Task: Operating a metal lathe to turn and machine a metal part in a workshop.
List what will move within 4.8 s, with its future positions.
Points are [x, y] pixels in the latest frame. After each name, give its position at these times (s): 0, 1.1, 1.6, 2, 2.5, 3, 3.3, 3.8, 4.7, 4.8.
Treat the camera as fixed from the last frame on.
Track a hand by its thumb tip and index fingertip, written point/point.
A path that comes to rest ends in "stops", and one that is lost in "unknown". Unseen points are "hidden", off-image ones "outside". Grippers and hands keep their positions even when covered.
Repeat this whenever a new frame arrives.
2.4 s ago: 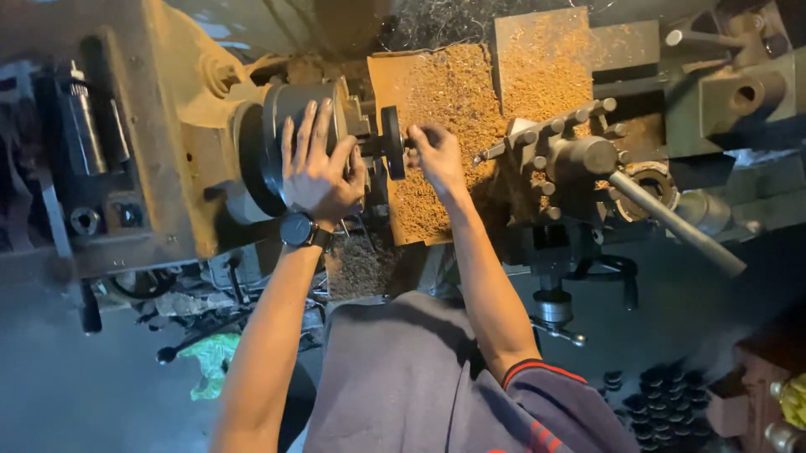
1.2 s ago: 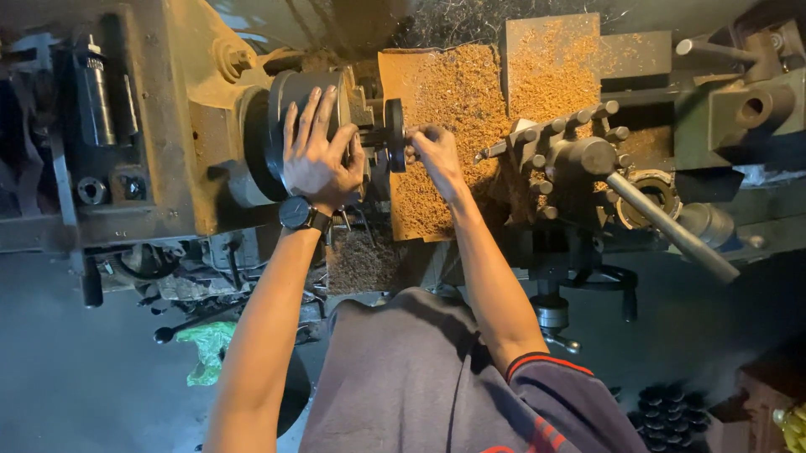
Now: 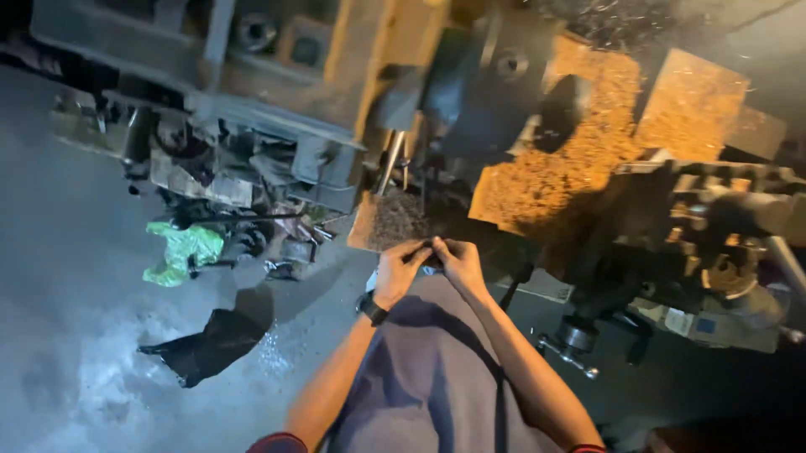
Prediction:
dark round metal drum with holes: [562, 113] [562, 113] [562, 113] [562, 113] [562, 113] [563, 136] [590, 157] [533, 266] [404, 260] [382, 260]
small metal nut: [426, 250] [362, 233] [385, 246] [343, 185] [322, 118] [297, 34] [297, 34] [297, 34] hidden hidden
short steel bushing: hidden hidden hidden hidden hidden hidden hidden hidden [441, 266] [463, 255]
left hand: [425, 250]/[427, 243] [368, 230]/[370, 236] [409, 242]/[412, 235] [347, 144]/[357, 137] [317, 54]/[292, 22] [571, 116]/[563, 84] [564, 109]/[562, 84] [472, 236]/[498, 222] [381, 239]/[412, 235] [360, 234]/[395, 226]
right hand: [436, 239]/[435, 252] [416, 199]/[416, 199] [426, 246]/[421, 229] [488, 246]/[485, 228] [536, 226]/[531, 217] [547, 135]/[562, 109] [585, 149]/[579, 132] [513, 281]/[570, 238] [445, 290]/[453, 258] [463, 271]/[468, 246]

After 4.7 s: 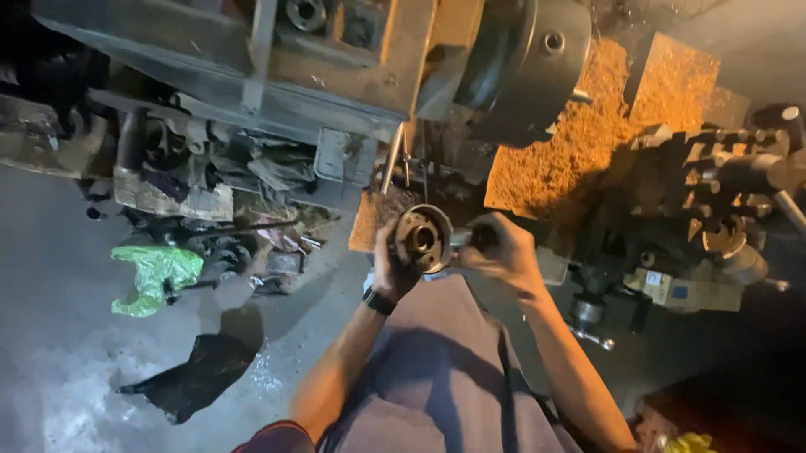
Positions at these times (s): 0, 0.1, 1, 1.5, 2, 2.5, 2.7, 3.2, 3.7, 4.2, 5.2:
dark round metal drum with holes: [422, 239] [402, 239] [321, 261] [503, 286] [692, 370] [735, 268] [688, 231] hidden hidden hidden [685, 230]
notched round metal hub: [723, 237] [723, 237] [723, 237] [723, 237] [723, 237] [693, 301] [680, 329] [727, 237] [744, 245] [744, 245] [728, 259]
short steel bushing: [463, 237] [485, 224] outside stops
long steel tool post lever: [791, 211] [791, 211] [791, 211] [791, 211] [791, 211] [791, 211] [791, 211] [791, 211] [791, 211] outside [786, 165]
left hand: [392, 224]/[421, 219] [373, 220]/[405, 211] [282, 260]/[305, 240] [465, 259]/[497, 260] [628, 300]/[638, 293] [626, 259]/[654, 245] [616, 346]/[623, 293] [658, 237]/[694, 230] [667, 235]/[714, 219] [662, 144]/[681, 102] [651, 259]/[657, 209]
right hand: [469, 261]/[475, 228] [486, 239]/[487, 216] outside [527, 321]/[534, 280] [702, 408]/[687, 356] [697, 274]/[753, 257] [652, 246]/[707, 202] [638, 308]/[642, 303] [663, 343]/[662, 334] outside [685, 267]/[763, 239]

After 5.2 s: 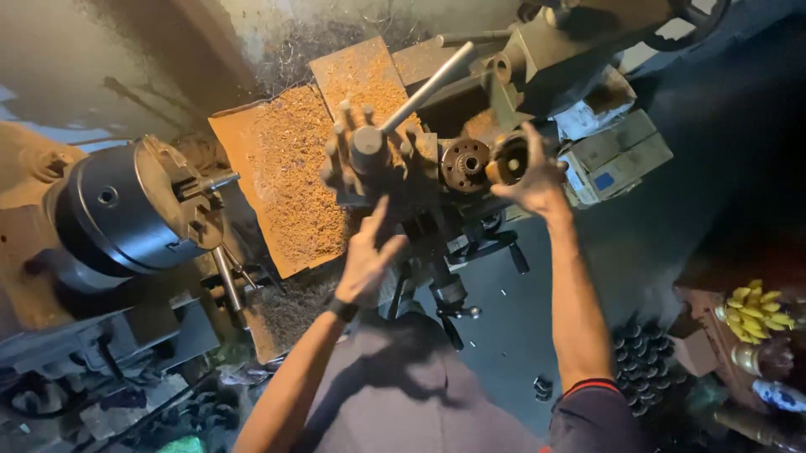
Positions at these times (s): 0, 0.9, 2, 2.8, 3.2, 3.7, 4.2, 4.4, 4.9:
notched round metal hub: [514, 161] [470, 144] [470, 144] [470, 144] [470, 144] [470, 144] [470, 144] [470, 144] [501, 173]
short steel bushing: hidden outside outside [156, 270] [257, 238] [250, 165] [243, 164] stops
long steel tool post lever: [427, 88] [439, 64] [429, 150] stops
square tool post with bolts: [371, 157] [386, 139] [368, 139] stops
left hand: [402, 234]/[383, 190] [386, 201]/[344, 161] [203, 272]/[177, 251] [168, 285]/[171, 256] [265, 252]/[247, 228] [203, 183]/[165, 161] [199, 195]/[181, 176] [285, 227]/[280, 207] [411, 260]/[414, 236]
right hand: [494, 191]/[529, 122] [510, 84]/[480, 53] [454, 200]/[442, 193] [175, 283]/[153, 244] [280, 246]/[280, 223] [263, 168]/[266, 157] [376, 258]/[388, 247] [471, 209]/[495, 177] [480, 205]/[508, 156]

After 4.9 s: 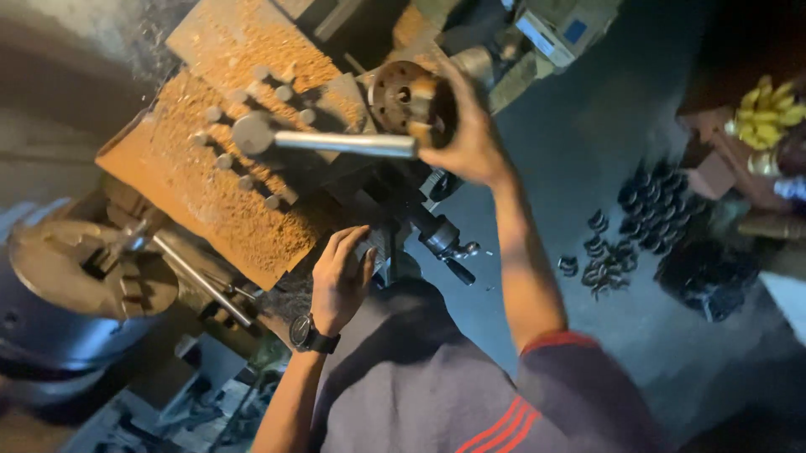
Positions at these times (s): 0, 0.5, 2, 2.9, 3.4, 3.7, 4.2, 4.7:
notched round metal hub: [432, 111] [282, 258] hidden hidden [123, 249] [124, 245] hidden hidden
thick steel spacer ring: outside outside outside [112, 247] [200, 218] [168, 228] hidden hidden
left hand: [373, 252]/[365, 227] [331, 296]/[269, 257] [94, 267]/[58, 263] [172, 262]/[119, 238] [167, 266]/[105, 234] [172, 264]/[111, 234] [109, 303]/[80, 297] [79, 343]/[44, 332]
right hand: [422, 151]/[432, 77] [343, 208]/[316, 211] outside [132, 242]/[105, 217] [209, 222]/[197, 201] [171, 234]/[163, 222] outside outside

